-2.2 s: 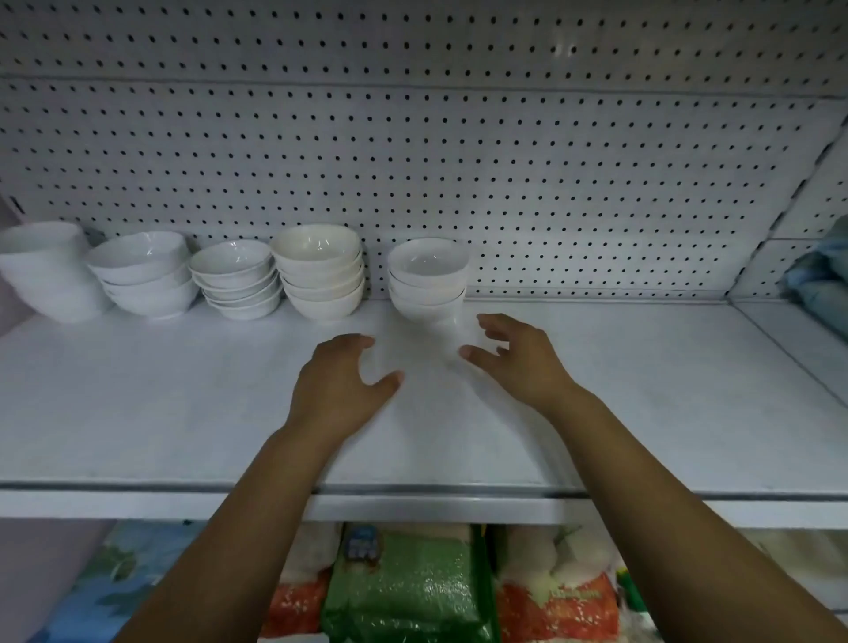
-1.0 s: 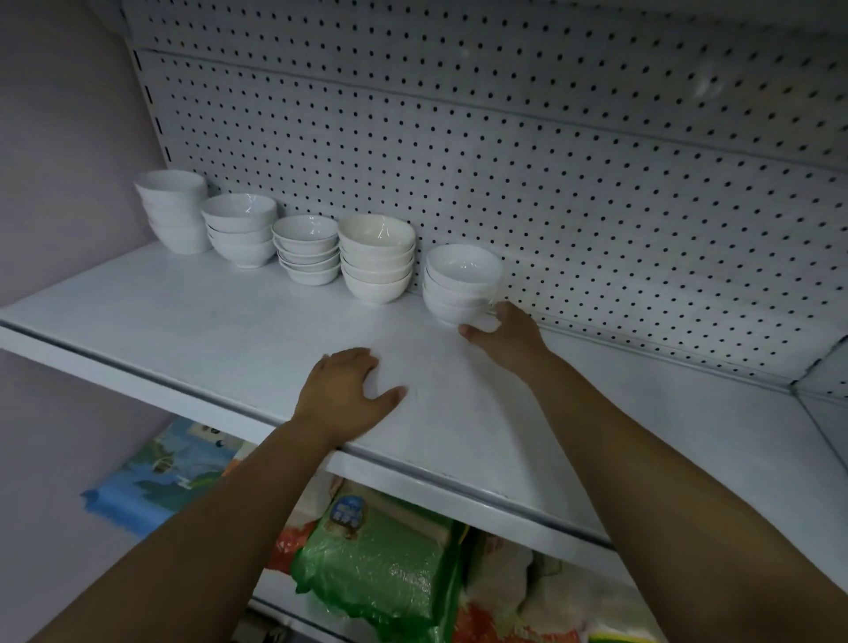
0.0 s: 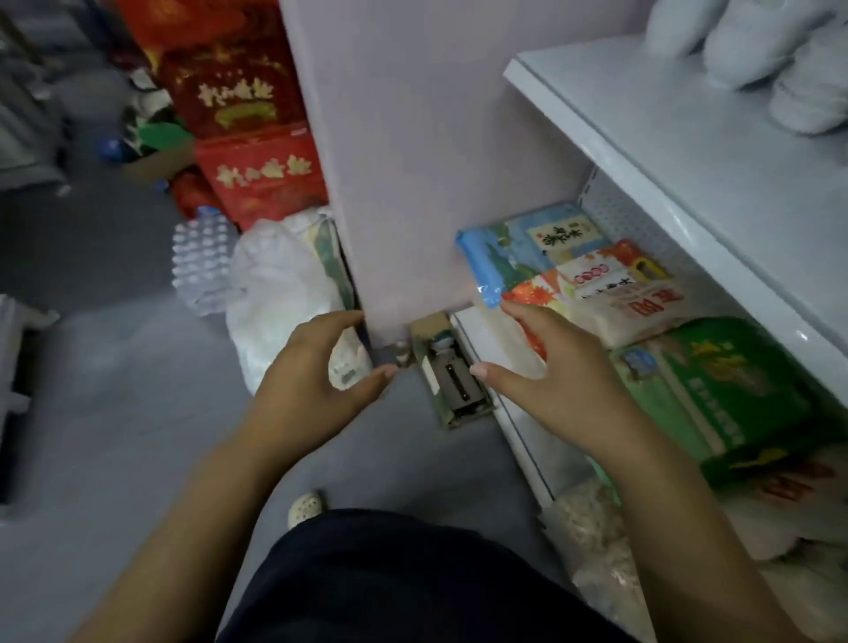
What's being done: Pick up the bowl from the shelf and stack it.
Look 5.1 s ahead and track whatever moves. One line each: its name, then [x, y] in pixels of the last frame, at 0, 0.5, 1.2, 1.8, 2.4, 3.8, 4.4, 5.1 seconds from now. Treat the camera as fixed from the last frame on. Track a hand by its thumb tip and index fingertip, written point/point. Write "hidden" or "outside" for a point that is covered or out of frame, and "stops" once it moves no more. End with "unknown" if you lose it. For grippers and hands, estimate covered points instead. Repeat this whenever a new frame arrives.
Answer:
left hand: [394, 369]/[364, 311] outside outside outside outside outside outside outside
right hand: [475, 365]/[495, 296] [58, 355]/[78, 288] outside outside outside outside outside outside

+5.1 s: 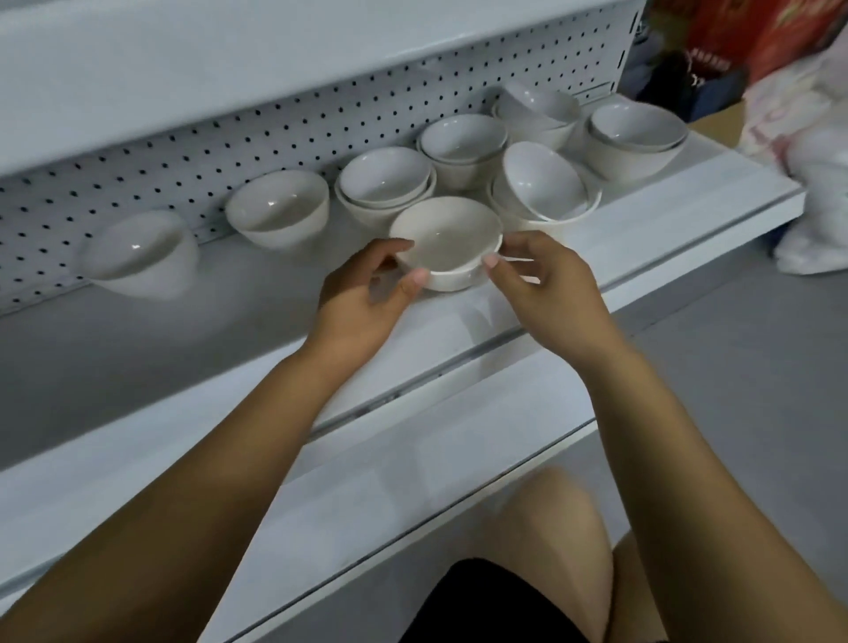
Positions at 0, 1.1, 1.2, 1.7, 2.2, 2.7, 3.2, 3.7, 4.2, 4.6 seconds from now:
cream ceramic bowl: [447, 243] [417, 270] stops
small white bowl: [386, 178] [379, 187] [378, 187] [366, 181] [426, 186] [405, 227] [346, 284] [334, 295] [348, 324] [353, 329]
small white bowl: [545, 183] [545, 183] [545, 183] [545, 183] [545, 183] [545, 183] [526, 175] [523, 173] [507, 172] [444, 216]
left hand: [421, 272]/[411, 249] [370, 209]/[370, 200] [370, 212]/[370, 206] [350, 189]/[351, 185] [396, 205]/[402, 202] [413, 265]/[375, 179] [348, 302]/[322, 265] [347, 321]/[317, 279] [354, 358]/[329, 307] [363, 371]/[329, 268]
right hand: [486, 254]/[493, 242] [460, 203]/[460, 195] [448, 197]/[448, 186] [425, 195]/[446, 174] [478, 164]/[468, 172] [472, 193]/[444, 209] [496, 183]/[521, 173] [513, 205]/[504, 190] [496, 216]/[504, 203] [446, 266]/[449, 260]

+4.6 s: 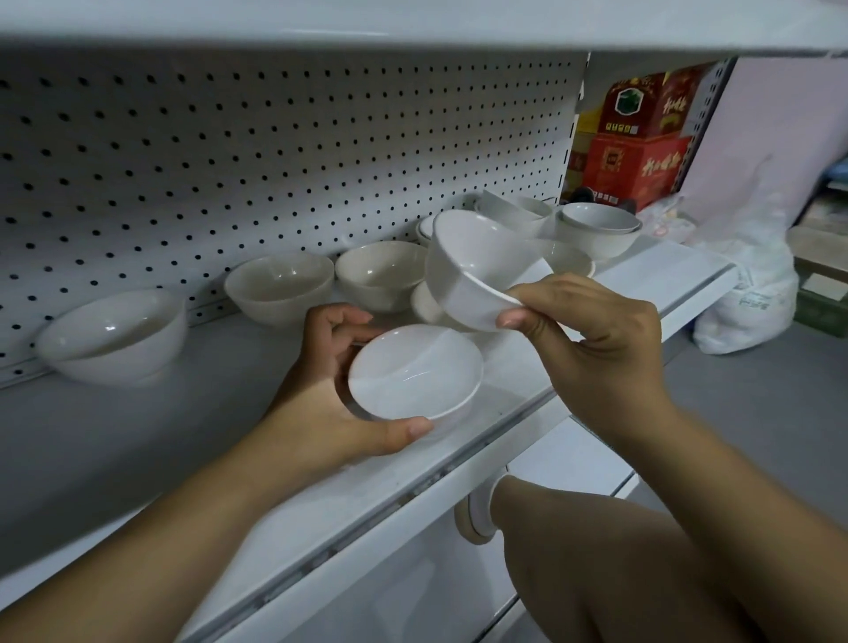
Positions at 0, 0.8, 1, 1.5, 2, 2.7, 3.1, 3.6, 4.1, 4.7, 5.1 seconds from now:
cream ceramic bowl: [431, 309] [431, 309] [431, 309] [456, 312] [317, 337] [278, 350] stops
small white bowl: [416, 378] [414, 427] [423, 428] [344, 452] [285, 521] [464, 393] [493, 338] [497, 341] [492, 333] stops
small white bowl: [484, 269] [411, 364] [421, 364] [324, 398] [253, 464] [458, 342] [492, 298] [493, 291] [489, 283] stops
small white bowl: [427, 227] [427, 227] [427, 227] [427, 227] [427, 227] [427, 227] [427, 227] [427, 227] [451, 228] [458, 234] [465, 199]
left hand: [425, 430]/[372, 323] [424, 444]/[372, 299] [437, 449]/[398, 313] [379, 469]/[288, 361] [335, 530]/[173, 402] [496, 407]/[392, 301] [521, 352]/[441, 259] [520, 330]/[461, 255] [512, 308]/[458, 249] [488, 292]/[459, 253] [492, 289]/[451, 250]
right hand: [508, 305]/[506, 302] [456, 391]/[447, 387] [474, 365]/[471, 323] [486, 316]/[498, 296] [359, 344]/[375, 339] [541, 289]/[515, 317] [616, 267]/[587, 292] [532, 207]/[526, 225] [467, 242]/[475, 253] [467, 221]/[471, 219] [500, 186]/[494, 184]

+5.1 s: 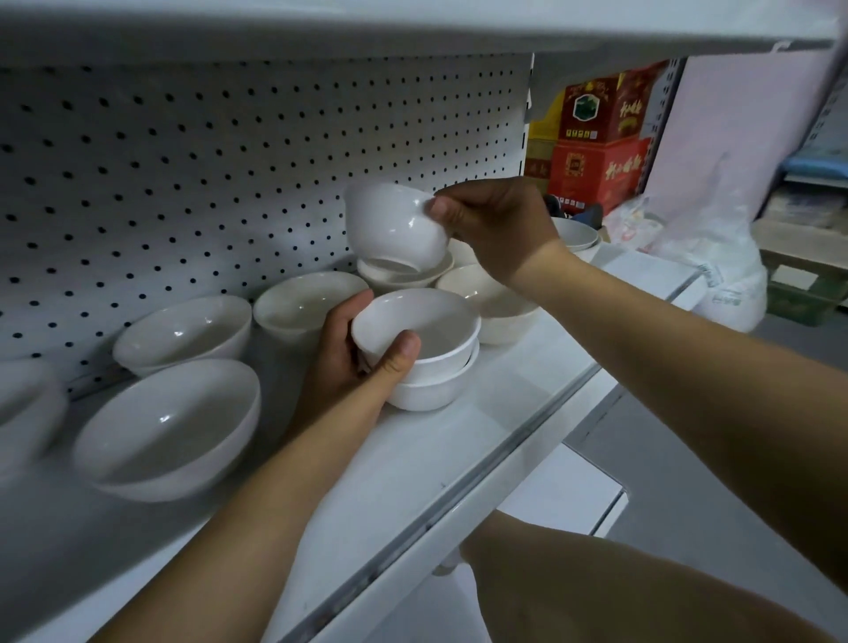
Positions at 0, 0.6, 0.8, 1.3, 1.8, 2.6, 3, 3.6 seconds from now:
small white bowl: [417, 333] [421, 363] [423, 366] [425, 365] [425, 363] [419, 366] stops
small white bowl: [395, 227] [414, 304] [409, 314] [414, 314] [419, 307] [415, 312] [412, 315] [417, 343]
small white bowl: [464, 228] [464, 228] [464, 228] [464, 228] [446, 228] [447, 208] [433, 196] [410, 285]
left hand: [419, 338]/[379, 288] [394, 326]/[380, 294] [391, 321]/[388, 301] [411, 319]/[388, 306] [362, 287]/[372, 300] [369, 287]/[392, 297] [363, 308]/[391, 304] [360, 302]/[393, 298]
right hand: [430, 210]/[424, 209] [456, 299]/[453, 309] [449, 319]/[445, 331] [499, 232]/[493, 233] [450, 227]/[469, 232] [451, 197]/[458, 208] [463, 184]/[452, 181] [439, 299]/[432, 283]

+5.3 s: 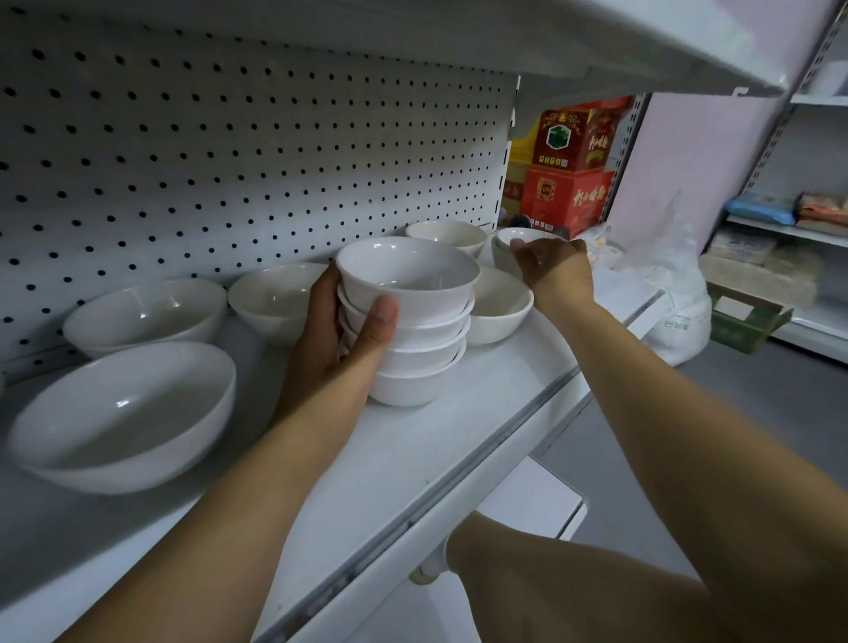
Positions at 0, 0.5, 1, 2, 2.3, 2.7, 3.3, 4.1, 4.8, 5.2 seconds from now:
small white bowl: [411, 384] [408, 385] [408, 384] [410, 385] [412, 386] [411, 385] [408, 385] [410, 385] [408, 384] [421, 409]
small white bowl: [411, 358] [409, 359] [409, 359] [413, 359] [413, 360] [412, 358] [408, 359] [409, 359] [408, 360] [424, 381]
small white bowl: [411, 333] [412, 334] [411, 333] [415, 334] [416, 334] [413, 334] [407, 334] [409, 333] [412, 336] [429, 355]
small white bowl: [407, 278] [408, 280] [408, 279] [412, 304] [413, 306] [410, 306] [406, 304] [407, 303] [409, 307] [424, 323]
small white bowl: [521, 243] [517, 244] [519, 233] [403, 241] [405, 252] [410, 252] [410, 250] [407, 250] [409, 251] [425, 264]
left hand: [387, 296]/[366, 254] [387, 298]/[366, 256] [385, 300]/[367, 251] [386, 294]/[371, 260] [387, 297]/[372, 258] [387, 293]/[370, 258] [369, 288]/[368, 272] [370, 291]/[365, 263] [401, 321]/[373, 283] [422, 354]/[393, 301]
right hand: [519, 234]/[522, 258] [511, 242]/[523, 254] [526, 215]/[534, 217] [436, 256]/[438, 237] [432, 263]/[437, 246] [414, 272]/[440, 214] [425, 314]/[447, 252] [437, 316]/[455, 257] [430, 406]/[450, 314] [450, 412]/[466, 324]

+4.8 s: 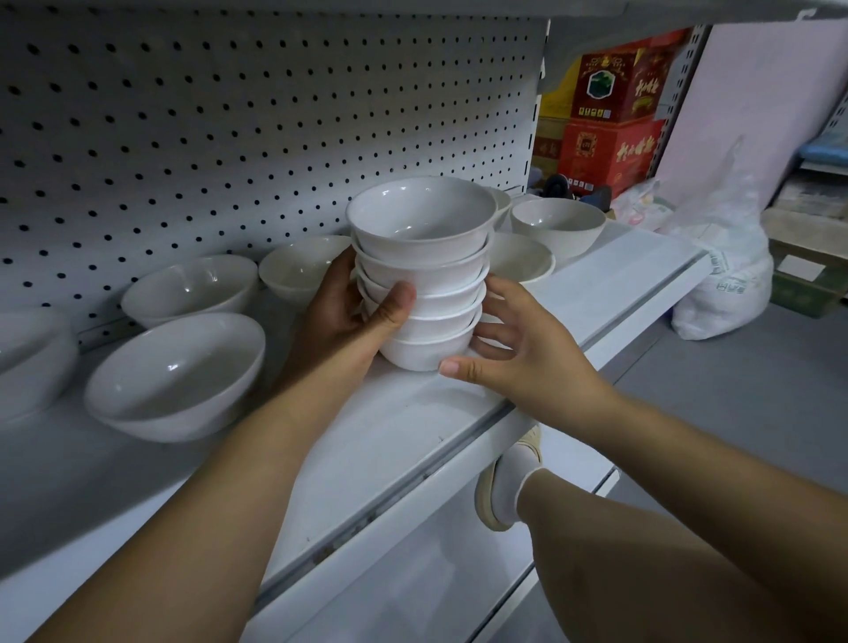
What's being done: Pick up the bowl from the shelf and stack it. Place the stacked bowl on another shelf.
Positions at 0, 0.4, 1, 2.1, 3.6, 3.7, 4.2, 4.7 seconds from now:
small white bowl: [424, 350] [435, 373] [630, 475] outside outside outside outside outside
small white bowl: [424, 327] [438, 347] [640, 436] outside outside outside outside outside
small white bowl: [427, 304] [443, 321] [652, 392] outside outside outside outside outside
small white bowl: [424, 276] [438, 291] [651, 340] outside outside outside outside outside
small white bowl: [421, 220] [436, 232] [664, 241] outside outside outside outside outside
left hand: [414, 289]/[389, 253] [431, 320]/[407, 270] [694, 436]/[586, 292] outside outside outside outside outside
right hand: [444, 370]/[466, 281] [464, 376]/[481, 291] [687, 499]/[701, 352] outside outside outside outside outside

